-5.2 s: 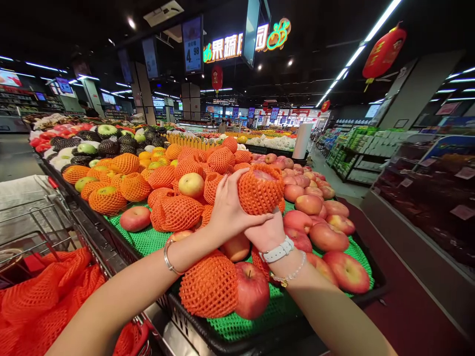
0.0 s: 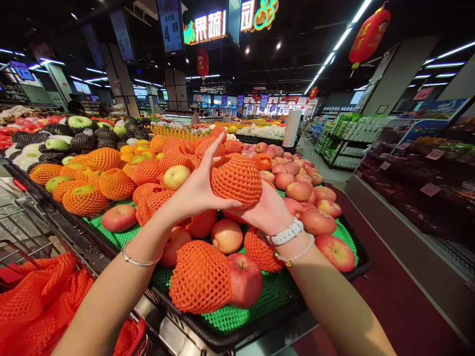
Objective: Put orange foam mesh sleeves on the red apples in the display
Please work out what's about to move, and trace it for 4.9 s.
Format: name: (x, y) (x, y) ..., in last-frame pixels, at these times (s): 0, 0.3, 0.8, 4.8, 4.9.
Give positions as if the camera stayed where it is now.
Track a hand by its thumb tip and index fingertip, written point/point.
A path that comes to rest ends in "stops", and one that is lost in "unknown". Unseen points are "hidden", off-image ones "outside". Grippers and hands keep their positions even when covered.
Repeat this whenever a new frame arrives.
apple wrapped in orange foam mesh: (236, 181) (232, 170) (353, 170) (348, 228) (348, 228)
left hand: (245, 210)/(231, 134) (239, 195)/(215, 128) (222, 177)/(223, 148) unknown
right hand: (244, 173)/(230, 166) (241, 164)/(230, 161) (337, 173)/(367, 156) (215, 192)/(210, 192) (223, 184)/(218, 176)

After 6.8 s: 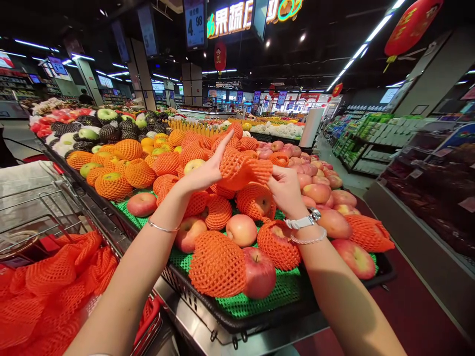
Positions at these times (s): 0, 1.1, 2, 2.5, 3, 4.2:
orange foam mesh sleeve: (244, 170) (275, 161) (343, 142) (291, 154) (281, 160) (255, 173)
pale red apple: (241, 230) (241, 230) (246, 229) (246, 229) (237, 153) (249, 174)
left hand: (241, 173)/(235, 129) (265, 175)/(255, 137) (247, 243)/(239, 218) (240, 245)/(244, 219) (229, 150)/(234, 141) (248, 159)/(248, 163)
right hand: (257, 175)/(256, 182) (259, 169)/(262, 160) (339, 138)/(323, 116) (275, 162)/(278, 155) (267, 169)/(268, 163) (257, 190)/(253, 188)

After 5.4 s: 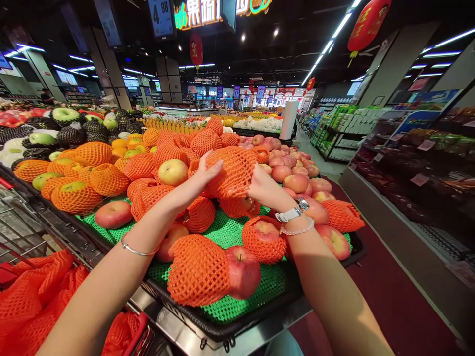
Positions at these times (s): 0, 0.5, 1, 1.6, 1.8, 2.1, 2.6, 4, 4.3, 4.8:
orange foam mesh sleeve: (231, 172) (231, 171) (230, 173) (233, 163) (229, 169) (226, 171) (225, 170) (230, 182) (229, 189) (227, 187)
pale red apple: (225, 174) (225, 173) (226, 174) (230, 165) (228, 170) (225, 172) (224, 171) (229, 183) (229, 190) (226, 188)
left hand: (221, 156)/(225, 153) (214, 151)/(216, 152) (219, 154)/(225, 154) (186, 147)/(193, 126) (208, 158)/(216, 141) (203, 148)/(219, 154) (204, 145)/(217, 151) (220, 162)/(222, 159) (222, 166)/(225, 165) (179, 145)/(221, 146)
right hand: (227, 186)/(228, 173) (255, 174)/(245, 171) (235, 186)/(235, 168) (233, 180)/(247, 154) (225, 188)/(241, 160) (226, 188)/(235, 159) (231, 185)/(228, 159) unknown

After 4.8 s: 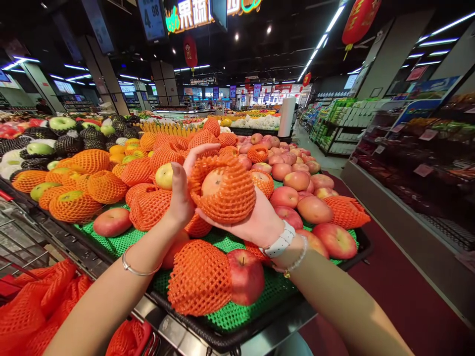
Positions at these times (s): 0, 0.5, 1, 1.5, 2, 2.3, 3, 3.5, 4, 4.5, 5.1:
orange foam mesh sleeve: (225, 190) (226, 200) (226, 200) (225, 198) (228, 194) (224, 196) (228, 200) stops
pale red apple: (223, 191) (226, 200) (226, 200) (226, 198) (229, 194) (227, 196) (229, 200) stops
left hand: (170, 149)/(217, 148) (236, 188)/(237, 180) (231, 183)/(217, 191) (223, 176)/(231, 172) (220, 175)/(219, 174) (220, 175)/(215, 150) (230, 183)/(240, 182) (234, 185)/(241, 176) (231, 179)/(245, 171) (223, 175)/(236, 157) (225, 178)/(242, 163)
right hand: (235, 172)/(212, 172) (229, 182)/(212, 178) (228, 183)/(213, 179) (230, 180)/(215, 174) (237, 175)/(220, 168) (238, 173)/(218, 165) (232, 180)/(221, 173) (228, 186)/(217, 176) (232, 187)/(218, 175) (228, 184)/(214, 171) (227, 184)/(217, 171)

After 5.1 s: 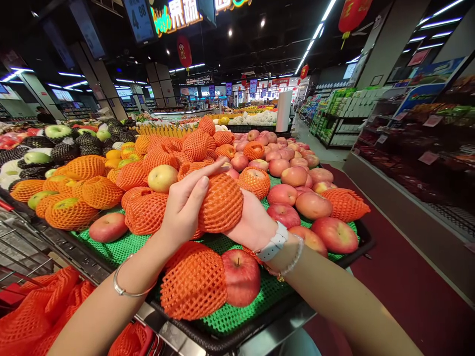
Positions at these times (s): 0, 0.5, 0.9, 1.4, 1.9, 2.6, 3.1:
orange foam mesh sleeve: (219, 203) (220, 205) (221, 206) (222, 203) (222, 207) (222, 202) (210, 193)
pale red apple: (219, 203) (220, 205) (221, 206) (222, 203) (222, 207) (222, 202) (210, 193)
left hand: (211, 179)/(229, 162) (216, 183)/(236, 184) (213, 181)/(235, 185) (209, 180)/(231, 180) (212, 183)/(234, 184) (207, 179)/(231, 172) (146, 140)/(194, 146)
right hand: (219, 184)/(206, 171) (220, 186)/(208, 175) (219, 188)/(205, 174) (230, 178)/(210, 169) (220, 184)/(205, 175) (228, 174)/(210, 171) (210, 186)/(205, 172)

